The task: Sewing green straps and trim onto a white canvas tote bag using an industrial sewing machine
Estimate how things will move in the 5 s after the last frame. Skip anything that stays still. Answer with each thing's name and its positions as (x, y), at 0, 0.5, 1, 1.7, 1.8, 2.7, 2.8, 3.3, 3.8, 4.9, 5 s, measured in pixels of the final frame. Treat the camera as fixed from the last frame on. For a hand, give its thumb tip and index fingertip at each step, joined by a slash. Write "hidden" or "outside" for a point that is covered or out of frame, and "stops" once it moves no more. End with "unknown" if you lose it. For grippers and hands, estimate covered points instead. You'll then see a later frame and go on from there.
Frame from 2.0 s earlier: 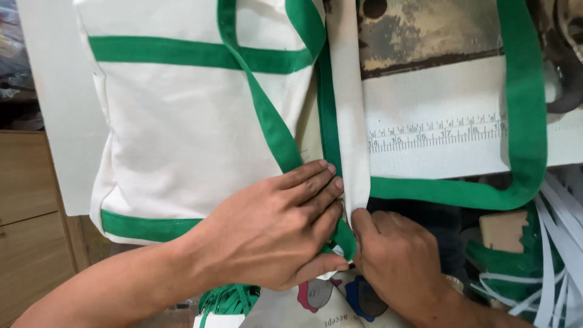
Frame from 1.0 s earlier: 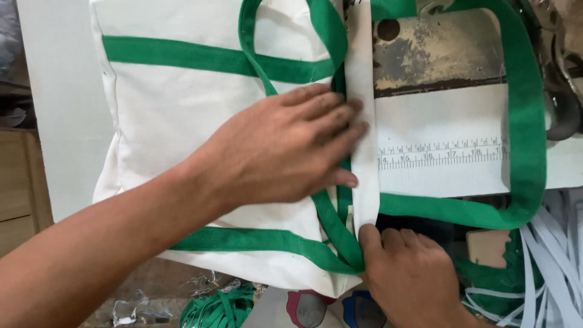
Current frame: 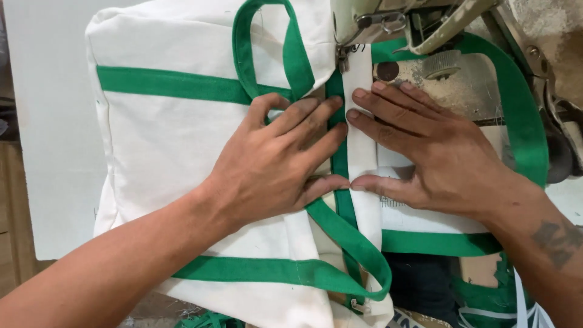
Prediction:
white canvas tote bag with green straps: (232, 150) (228, 128) (217, 117) (248, 141) (256, 148) (253, 176) (254, 184) (235, 135) (247, 167) (232, 149) (230, 153)
left hand: (354, 181)/(341, 129) (348, 168)/(345, 109) (341, 143)/(338, 83) (310, 301)/(401, 287) (292, 272)/(353, 250) (337, 323)/outside (198, 262)/(251, 253) (365, 262)/(363, 241) (358, 225)/(365, 197) (321, 227)/(348, 196) (326, 229)/(348, 196)
right hand: (357, 189)/(348, 112) (360, 169)/(346, 99) (358, 141)/(344, 72) (388, 252)/(390, 246) (394, 244)/(379, 254) (377, 243)/(369, 213) (380, 244)/(367, 204) (357, 258)/(382, 211) (358, 263)/(365, 228) (344, 269)/(350, 259) (367, 261)/(380, 235)

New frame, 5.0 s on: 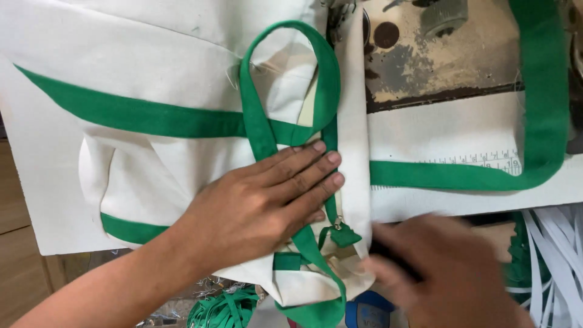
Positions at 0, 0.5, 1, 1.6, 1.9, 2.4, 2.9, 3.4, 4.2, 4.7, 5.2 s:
white canvas tote bag with green straps: (214, 137) (223, 138) (223, 135) (221, 134) (216, 144) (218, 132) (222, 138) (225, 135) (221, 137) (219, 136) (208, 102)
left hand: (321, 213)/(343, 176) (319, 215)/(350, 178) (347, 252)/(322, 211) (334, 239)/(355, 185) (342, 248)/(358, 188) (334, 171)/(342, 134) (352, 238)/(364, 181) (327, 167)/(312, 107) (331, 217)/(349, 166) (332, 218)/(349, 168) (324, 176)/(343, 130)
right hand: (367, 244)/(380, 216) (369, 250)/(394, 210) (384, 255)/(398, 267) (357, 264)/(375, 270) (359, 217)/(349, 159) (357, 215)/(355, 153) (362, 205)/(358, 139) (351, 210)/(352, 152) (350, 206)/(350, 151) (346, 204)/(346, 149) (345, 170)/(342, 105)

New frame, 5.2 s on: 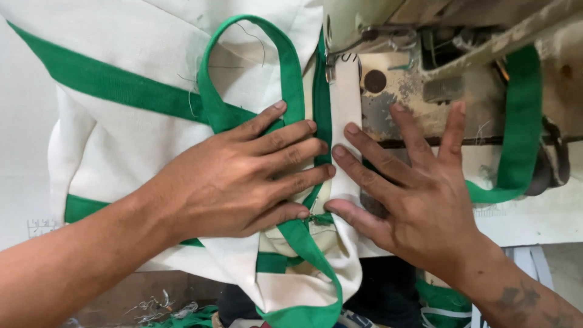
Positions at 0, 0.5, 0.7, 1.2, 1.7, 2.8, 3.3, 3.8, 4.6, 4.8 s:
white canvas tote bag with green straps: (196, 128) (192, 104) (194, 105) (194, 108) (196, 109) (188, 70) (189, 51) (176, 45) (192, 87) (191, 74)
left hand: (311, 214)/(331, 169) (308, 186)/(331, 145) (311, 187)/(334, 145) (308, 190)/(329, 147) (302, 190)/(332, 144) (297, 136)/(332, 88) (297, 122)/(329, 82) (287, 121)/(328, 80) (383, 298)/(385, 180) (330, 267)/(280, 177)
right hand: (328, 207)/(333, 146) (331, 181)/(332, 120) (335, 178)/(342, 118) (342, 192)/(343, 151) (338, 190)/(336, 149) (345, 131)/(337, 92) outside (570, 170)/outside (330, 246)/(335, 198) (361, 263)/(340, 177)

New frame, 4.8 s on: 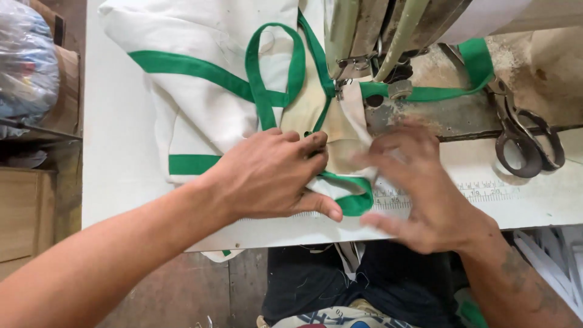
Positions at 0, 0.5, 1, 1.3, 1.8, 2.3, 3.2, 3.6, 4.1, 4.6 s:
white canvas tote bag with green straps: (246, 100) (245, 100) (249, 108) (247, 109) (243, 109) (236, 99) (202, 139) (213, 98) (217, 100) (211, 128)
left hand: (341, 221)/(305, 170) (347, 217)/(336, 152) (345, 210)/(340, 136) (343, 198)/(342, 134) (343, 208)/(339, 138) (337, 186)/(334, 119) (362, 265)/(351, 247) (374, 200)/(384, 186) (364, 180)/(397, 161) (358, 215)/(345, 156)
right hand: (365, 219)/(346, 161) (354, 149)/(361, 139) (349, 162)/(354, 145) (352, 159)/(349, 132) (348, 165)/(344, 132) (345, 146)/(338, 112) (346, 168)/(335, 145) (354, 207)/(355, 174) (373, 198)/(376, 209) (366, 205)/(355, 170)

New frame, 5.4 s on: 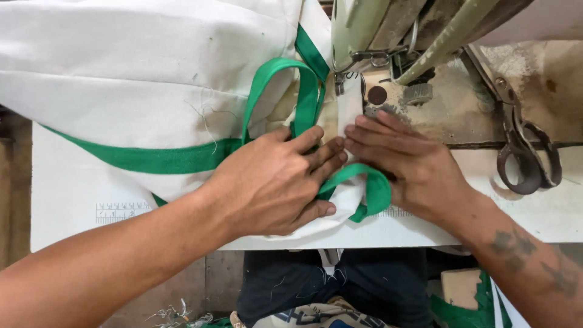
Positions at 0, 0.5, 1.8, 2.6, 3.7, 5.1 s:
white canvas tote bag with green straps: (196, 109) (190, 103) (191, 97) (237, 178) (229, 164) (228, 165)
left hand: (336, 208)/(348, 150) (332, 192)/(345, 133) outside (313, 175)/(338, 131) (318, 165)/(339, 135) (314, 139)/(333, 118)
right hand: (356, 176)/(346, 144) (351, 169)/(344, 130) (355, 196)/(347, 173) (366, 214)/(365, 203) (352, 181)/(353, 142) (345, 172)/(343, 134)

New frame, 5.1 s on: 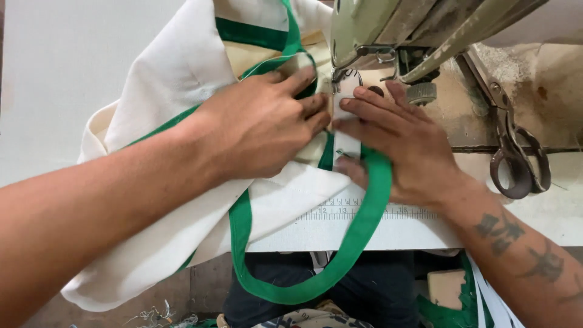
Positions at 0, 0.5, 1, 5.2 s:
white canvas tote bag with green straps: (214, 155) (213, 155) (211, 151) (159, 242)
left hand: (305, 131)/(325, 109) (309, 167)/(333, 131) (309, 130)/(309, 130) (241, 165)/(278, 115)
right hand: (337, 165)/(335, 126) (333, 169)/(333, 141) (341, 150)/(336, 124) (346, 189)/(323, 152)

